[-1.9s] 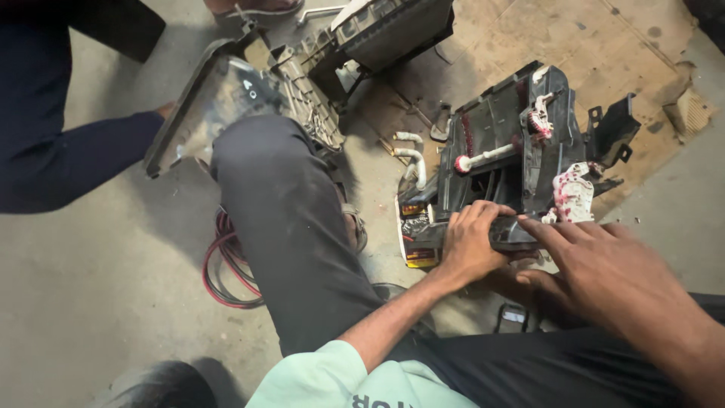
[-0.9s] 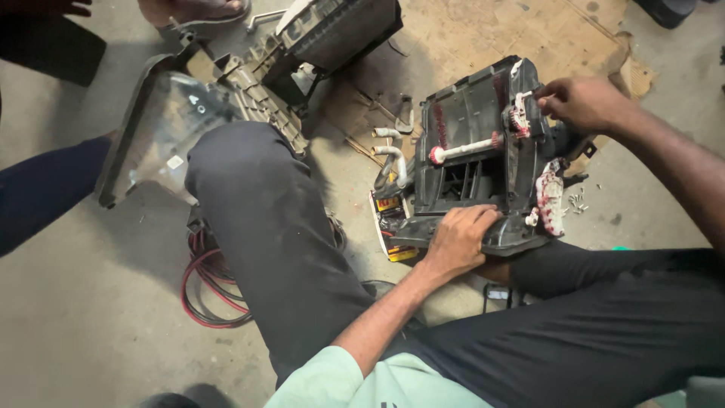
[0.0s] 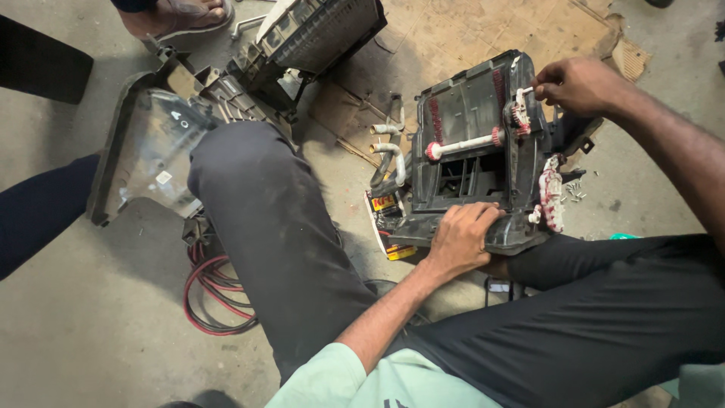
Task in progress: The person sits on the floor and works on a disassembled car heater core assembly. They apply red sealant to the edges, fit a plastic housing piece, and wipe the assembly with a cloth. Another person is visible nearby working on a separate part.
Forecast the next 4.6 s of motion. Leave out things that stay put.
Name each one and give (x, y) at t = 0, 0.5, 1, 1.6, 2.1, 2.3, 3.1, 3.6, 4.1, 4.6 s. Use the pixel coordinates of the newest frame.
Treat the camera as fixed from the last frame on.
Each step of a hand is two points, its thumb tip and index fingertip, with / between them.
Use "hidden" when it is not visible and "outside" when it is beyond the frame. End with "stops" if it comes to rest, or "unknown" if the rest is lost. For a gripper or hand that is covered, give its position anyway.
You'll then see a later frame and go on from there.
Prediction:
black plastic heater core housing: (477, 156) (475, 157) (475, 157) (482, 158) (482, 156) (485, 155) (491, 155) (503, 158) (497, 155) (491, 148)
left hand: (483, 237)/(499, 213) (484, 245)/(499, 216) (494, 242)/(503, 217) (498, 247)/(513, 219) (501, 249)/(514, 217) (503, 248)/(517, 215) (509, 248)/(522, 220) (520, 245)/(529, 226) (516, 247)/(527, 222) (511, 232)/(521, 209)
right hand: (523, 85)/(528, 85) (523, 90)/(530, 97) (523, 109)/(525, 112) (536, 95)/(552, 102) (533, 105)/(539, 109) (537, 92)/(548, 95) (551, 93)/(555, 111) (583, 83)/(591, 91) (570, 110)/(566, 108) (560, 110)/(568, 100)

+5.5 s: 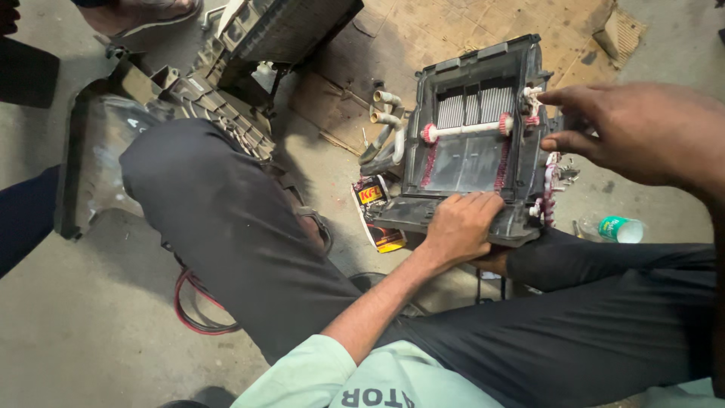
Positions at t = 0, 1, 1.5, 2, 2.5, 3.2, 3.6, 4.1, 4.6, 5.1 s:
black plastic heater core housing: (472, 142) (467, 119) (465, 120) (468, 120) (466, 118) (461, 118) (464, 118) (468, 137) (479, 141) (482, 143)
left hand: (486, 232)/(498, 204) (444, 202)/(453, 173) (443, 204)/(452, 176) (454, 207)/(461, 176) (458, 205)/(464, 175) (462, 204)/(465, 175) (468, 204)/(471, 176) (482, 224)/(487, 193) (509, 231)/(514, 207) (520, 236)/(516, 212)
right hand: (551, 145)/(559, 97) (551, 145)/(554, 96) (552, 178)/(539, 155) (536, 202)/(532, 157) (530, 191)/(528, 160) (548, 215)/(538, 188) (548, 187)/(528, 143) (546, 173)/(525, 128) (548, 127)/(516, 109) (551, 120)/(521, 108)

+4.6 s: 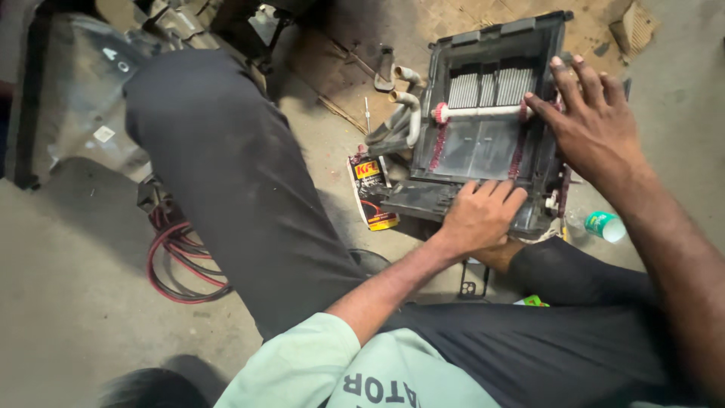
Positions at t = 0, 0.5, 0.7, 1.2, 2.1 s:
right hand: (561, 117)/(531, 94) (562, 111)/(534, 94) (564, 114)/(530, 98) (561, 124)/(526, 111) (548, 121)/(535, 102)

